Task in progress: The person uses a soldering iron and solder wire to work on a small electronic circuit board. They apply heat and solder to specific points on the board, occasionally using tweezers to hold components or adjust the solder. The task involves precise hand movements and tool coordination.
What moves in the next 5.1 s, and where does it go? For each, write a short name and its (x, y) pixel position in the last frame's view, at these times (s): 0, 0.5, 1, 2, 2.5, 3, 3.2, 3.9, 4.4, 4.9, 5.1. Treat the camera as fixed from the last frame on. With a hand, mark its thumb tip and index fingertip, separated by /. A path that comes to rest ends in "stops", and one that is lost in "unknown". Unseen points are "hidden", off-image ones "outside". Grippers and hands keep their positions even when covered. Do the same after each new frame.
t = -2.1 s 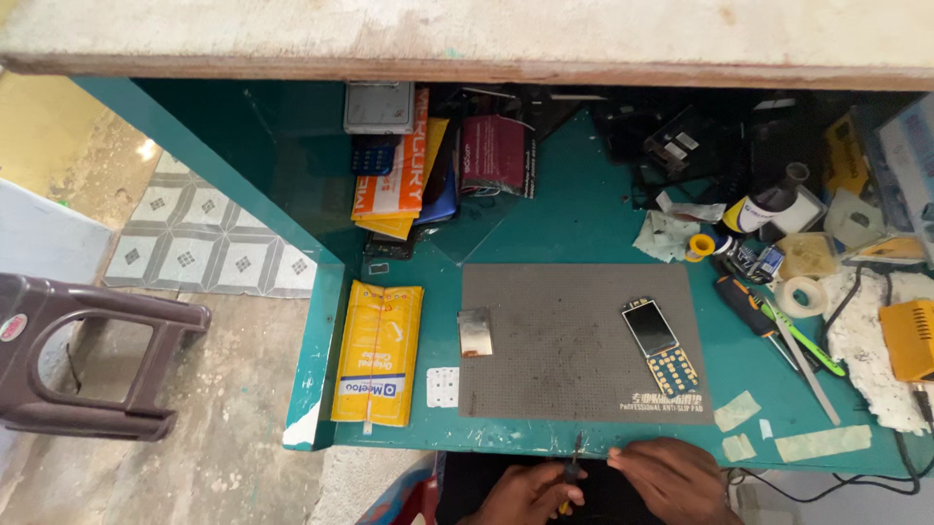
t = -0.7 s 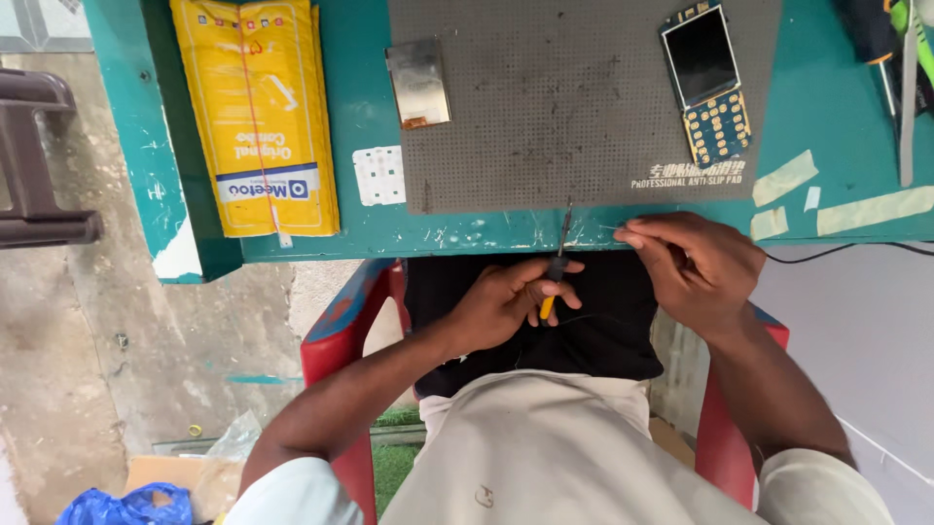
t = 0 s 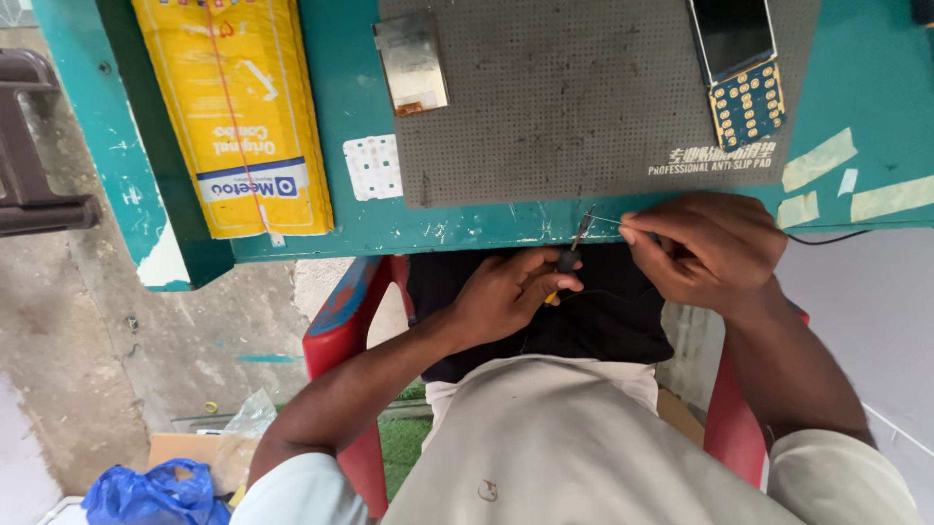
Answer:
yellow and black soldering iron: (568, 261) (566, 268) (570, 276) (572, 277) (573, 280) (571, 281) (571, 278) stops
thin silver solder wire: (606, 220) (601, 223) (597, 227) (598, 202) (604, 216) (599, 218) (599, 219) (608, 196) (601, 215) (604, 216) (605, 200)
left hand: (564, 281)/(570, 262) (565, 287)/(573, 274) (570, 297)/(572, 288) stops
right hand: (627, 216)/(637, 214) (629, 205)/(637, 195) (625, 216)/(630, 211) (621, 209)/(628, 201) (627, 207)/(634, 205) (624, 210)/(632, 208) (622, 215)/(628, 207) (632, 211)/(639, 200) stops

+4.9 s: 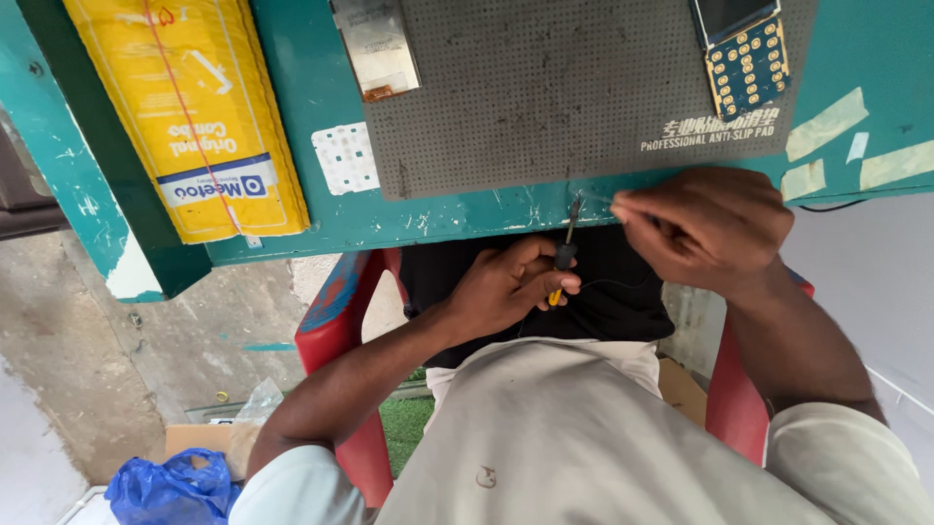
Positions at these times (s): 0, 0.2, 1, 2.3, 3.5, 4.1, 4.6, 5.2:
thin silver solder wire: (598, 197) (600, 180) (599, 192) (599, 196) (593, 198) (597, 194) (607, 214) (600, 201)
left hand: (567, 280)/(561, 265) (569, 281)/(563, 266) (569, 281)/(561, 265) (570, 284)/(561, 261) (577, 287)/(570, 253) (567, 271)/(591, 253) (565, 270)/(578, 257) (565, 272)/(575, 261)

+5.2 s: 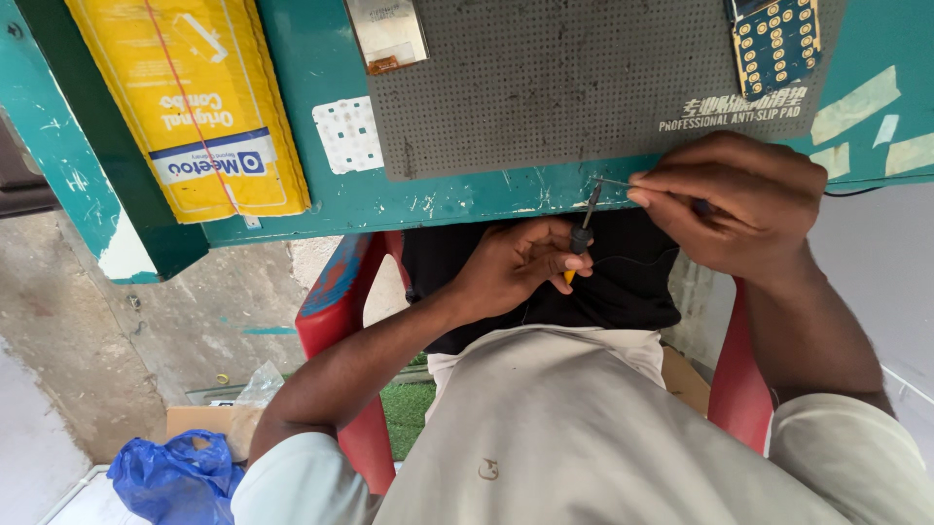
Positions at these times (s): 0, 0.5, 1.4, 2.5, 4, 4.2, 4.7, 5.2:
thin silver solder wire: (614, 182) (617, 161) (609, 178) (612, 175) (611, 172) (611, 172) (613, 183) (612, 201)
left hand: (574, 257)/(584, 246) (572, 257)/(583, 244) (573, 256)/(583, 237) (575, 260)/(592, 209) (567, 255)/(579, 225) stops
right hand: (635, 190)/(648, 174) (639, 169)/(650, 157) (628, 183)/(647, 171) (627, 179)/(646, 167) (625, 178)/(646, 166) (626, 178)/(646, 166) (631, 185)/(646, 175) (633, 197)/(644, 190)

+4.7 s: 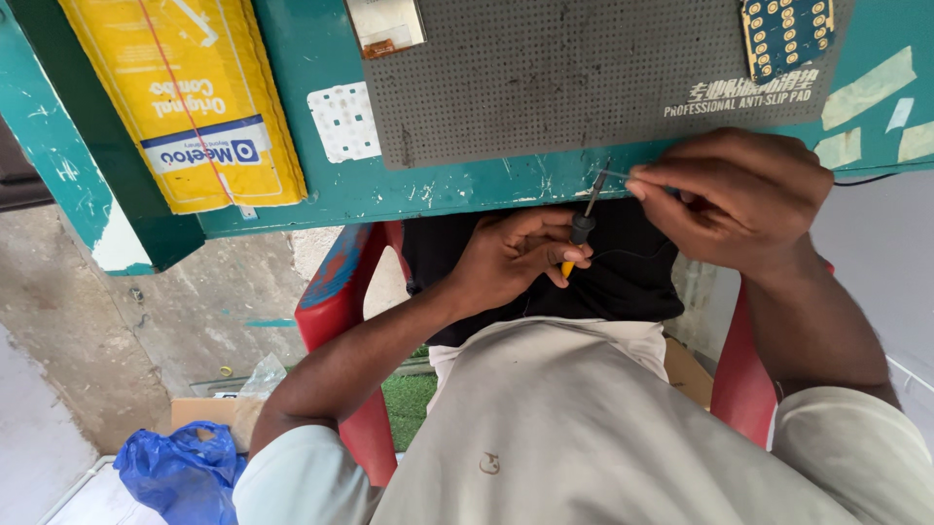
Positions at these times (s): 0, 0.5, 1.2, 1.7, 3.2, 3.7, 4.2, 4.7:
thin silver solder wire: (616, 175) (614, 193) (622, 165) (621, 172) (629, 145) (620, 166) (622, 171) (625, 151)
right hand: (634, 177)/(650, 166) (636, 189)/(648, 181) (646, 172)/(661, 162) (638, 172)/(657, 162) (646, 157)/(664, 149) (641, 168)/(661, 158) stops

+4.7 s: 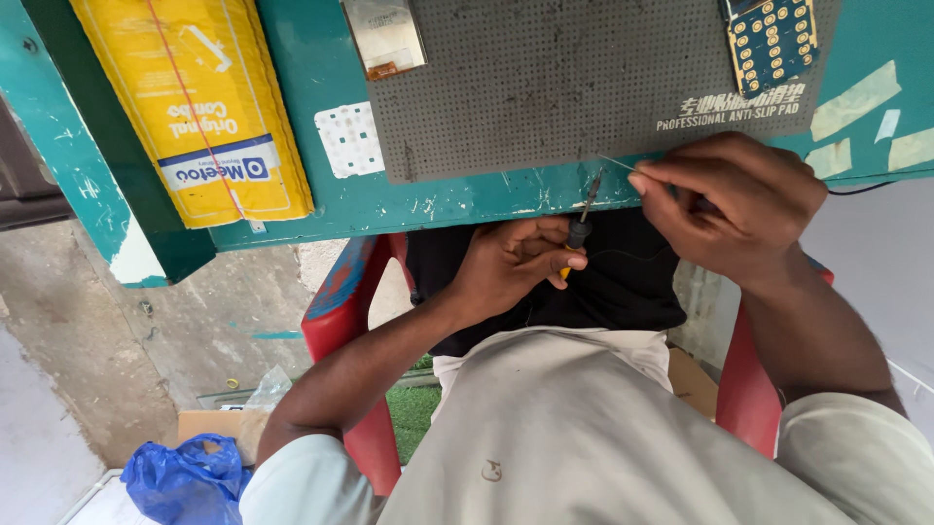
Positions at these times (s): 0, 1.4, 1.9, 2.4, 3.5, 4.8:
thin silver solder wire: (619, 163) (613, 192) (615, 169) (616, 186) (621, 171) (621, 180)
left hand: (572, 257)/(575, 228) (578, 266)/(574, 251) (572, 258)/(582, 237) (554, 248)/(579, 222) (564, 248)/(592, 215) (565, 254)/(590, 230)

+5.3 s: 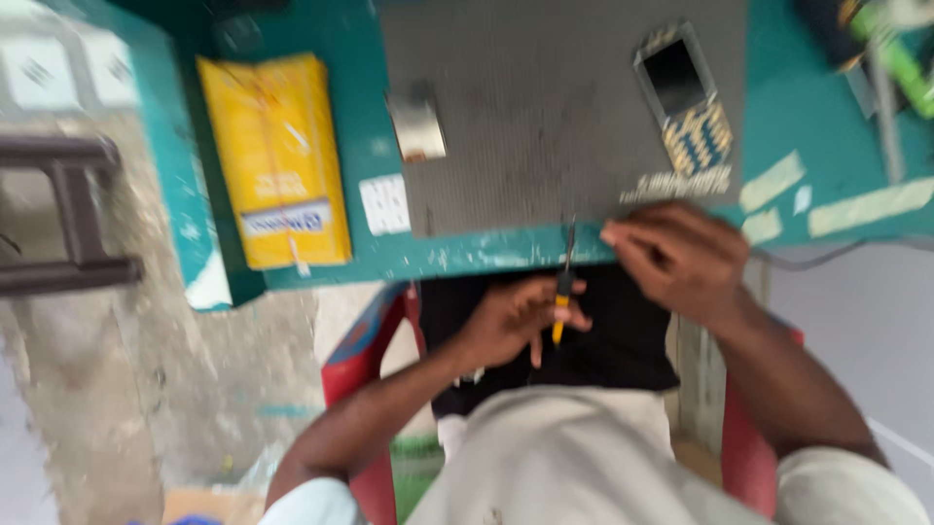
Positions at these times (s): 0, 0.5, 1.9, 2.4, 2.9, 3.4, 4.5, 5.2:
yellow and black soldering iron: (563, 286) (558, 269) (550, 262) (556, 260) stops
thin silver solder wire: (591, 226) (585, 211) (591, 210) (597, 206) (600, 198) (591, 195) (586, 193) (592, 187)
left hand: (563, 311)/(578, 283) (561, 292)/(573, 270) (554, 285)/(564, 265) (561, 282)/(569, 264) (561, 277)/(571, 257) (563, 277)/(578, 243) stops
right hand: (608, 230)/(616, 223) (606, 227)/(610, 210) (610, 222)/(615, 205) (616, 215)/(624, 199) (619, 201)/(625, 191) (607, 202)/(617, 191) (604, 195)/(613, 186) (608, 194)/(618, 185)

